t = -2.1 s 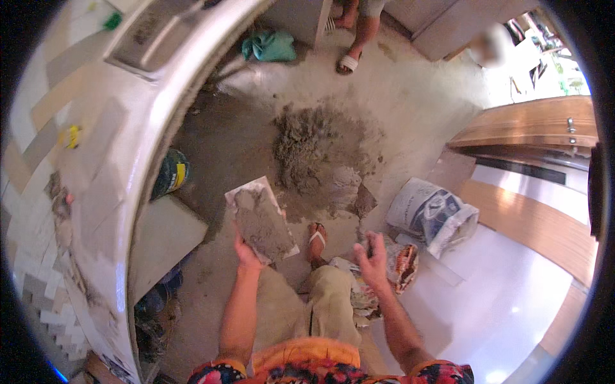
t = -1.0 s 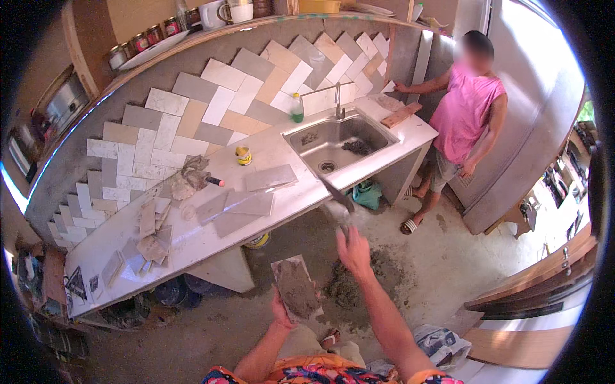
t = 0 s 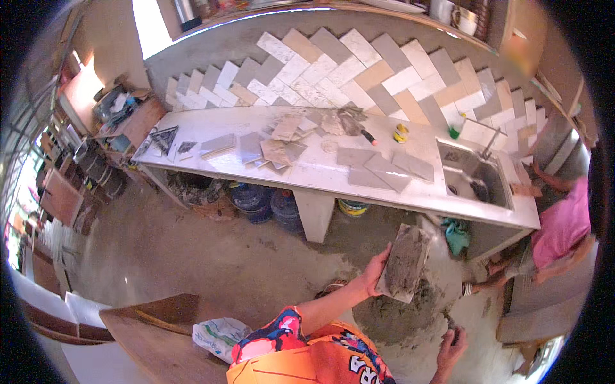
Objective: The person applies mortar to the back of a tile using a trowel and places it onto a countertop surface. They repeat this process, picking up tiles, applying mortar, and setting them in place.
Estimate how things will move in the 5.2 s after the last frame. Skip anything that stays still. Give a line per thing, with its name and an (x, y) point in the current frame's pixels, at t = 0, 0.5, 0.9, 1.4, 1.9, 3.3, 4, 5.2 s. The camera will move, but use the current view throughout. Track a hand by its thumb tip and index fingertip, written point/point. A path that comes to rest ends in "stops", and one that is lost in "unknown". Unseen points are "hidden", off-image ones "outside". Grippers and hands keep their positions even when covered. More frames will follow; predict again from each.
beige rectangular tile: (405, 262) (388, 251) (408, 250) (406, 263) (375, 279) (392, 293) (376, 240) (220, 86)
pointed metal trowel: (449, 320) (442, 300) (443, 323) (401, 343) (381, 321) (400, 328) (360, 307) hidden
left hand: (391, 243)/(414, 252) (369, 233)/(400, 235) (394, 232)/(424, 236) (400, 249)/(416, 259) (372, 268)/(378, 279) (392, 278)/(397, 294) (362, 238)/(380, 234) (199, 86)/(191, 76)
right hand: (450, 329)/(450, 329) (440, 309)/(438, 308) (437, 334)/(438, 332) (388, 346)/(386, 352) (372, 325)/(370, 329) (378, 324)/(379, 328) (369, 310)/(375, 307) (244, 92)/(251, 91)

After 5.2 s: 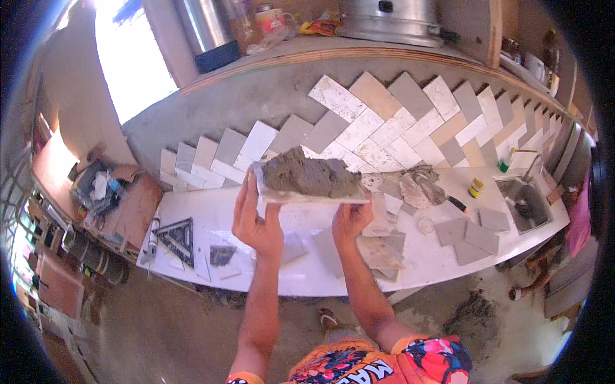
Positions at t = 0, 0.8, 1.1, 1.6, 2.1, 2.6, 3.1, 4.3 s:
beige rectangular tile: (310, 187) (301, 114) (300, 116) (300, 118) (300, 120) (303, 104) (306, 103) (302, 107)
left hand: (273, 192)/(250, 173) (274, 107)/(270, 105) (269, 101)/(263, 97) (270, 94)/(259, 92) (277, 98)/(268, 88) (286, 103)/(282, 79) (287, 93)/(286, 79) (282, 100)/(281, 80)
right hand: (347, 191)/(353, 185) (316, 123)/(322, 130) (310, 120)/(318, 130) (308, 122)/(321, 127) (310, 119)/(319, 130) (317, 121)/(325, 126) (321, 117)/(328, 124) (319, 117)/(321, 128)

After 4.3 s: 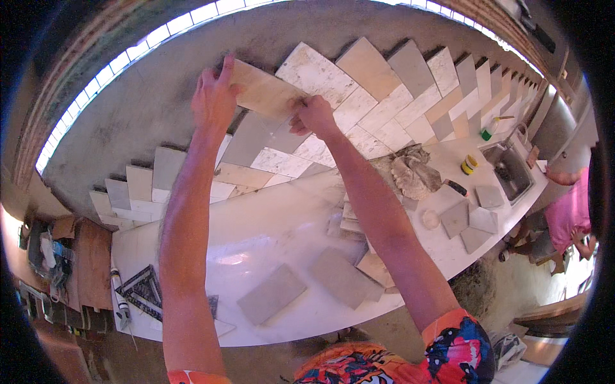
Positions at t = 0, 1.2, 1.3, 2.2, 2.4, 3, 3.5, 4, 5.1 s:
left hand: (236, 87)/(231, 56) (243, 84)/(234, 57) (241, 84)/(233, 57) (237, 85)/(230, 52) (247, 78)/(239, 49) (244, 80)/(237, 53) (241, 81)/(235, 52) (245, 92)/(225, 52) (248, 89)/(233, 57)
right hand: (291, 103)/(294, 117) (293, 101)/(298, 113) (292, 101)/(297, 113) (290, 100)/(297, 109) (302, 97)/(306, 105) (297, 97)/(298, 107) (300, 100)/(303, 112) (293, 98)/(301, 110) (299, 101)/(304, 103)

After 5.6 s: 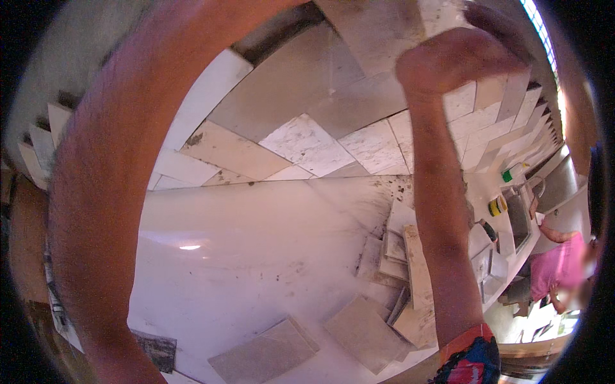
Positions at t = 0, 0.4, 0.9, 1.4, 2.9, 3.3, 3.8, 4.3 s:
beige rectangular tile: (375, 24) (372, 12) outside outside outside (348, 3) (361, 4) outside
right hand: (405, 20)/(452, 6) (414, 3)/outside (360, 31)/(386, 44) (332, 20)/(369, 37) (344, 1)/(372, 16) (468, 47)/(479, 43) (457, 54)/(465, 53) outside/(378, 7)

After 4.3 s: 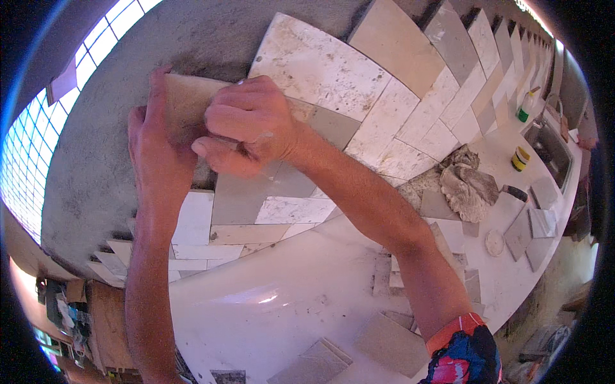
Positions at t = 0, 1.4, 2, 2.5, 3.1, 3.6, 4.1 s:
beige rectangular tile: (219, 110) (229, 112) (213, 126) (207, 130) (196, 142) (204, 116) (201, 108)
left hand: (182, 132)/(159, 71) (194, 128)/(162, 72) (180, 116)/(167, 68) (177, 122)/(165, 81) (168, 131)/(161, 91) (167, 116)/(160, 83) (185, 105)/(174, 58)
right hand: (198, 155)/(224, 139) (211, 212)/(226, 201) (243, 117)/(238, 99) (241, 111)/(244, 88) (244, 113)/(262, 85) (207, 207)/(219, 177) (208, 189)/(230, 159)

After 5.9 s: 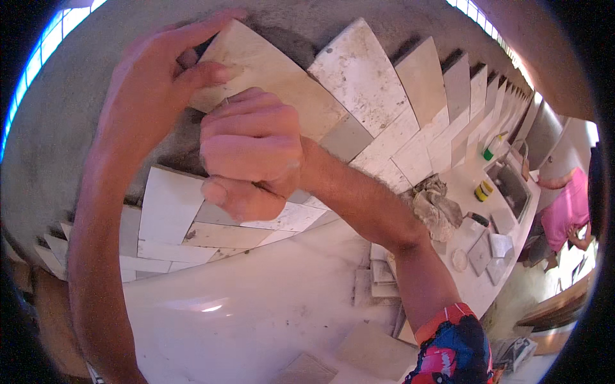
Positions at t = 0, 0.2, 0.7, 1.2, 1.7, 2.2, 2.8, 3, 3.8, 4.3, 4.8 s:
beige rectangular tile: (266, 82) (270, 77) (261, 85) (262, 91) (256, 93) (273, 112) (277, 109) (283, 107) (275, 91) (285, 97) (265, 91)
left hand: (215, 71)/(227, 18) (221, 70)/(229, 17) (243, 72)/(241, 19) (240, 73)/(236, 19) (235, 66)/(229, 15) (206, 82)/(183, 32) (223, 101)/(185, 60) (227, 96)/(209, 42) (225, 93)/(218, 41) (228, 94)/(215, 42) (233, 106)/(220, 43)
right hand: (213, 186)/(229, 177) (222, 174)/(235, 166) (301, 138)/(308, 89) (291, 149)/(308, 120) (276, 133)/(303, 109) (375, 146)/(382, 150) (366, 141)/(387, 118) (352, 84)/(399, 68) (332, 81)/(377, 77) (365, 81)/(396, 83) (388, 103)/(410, 106)

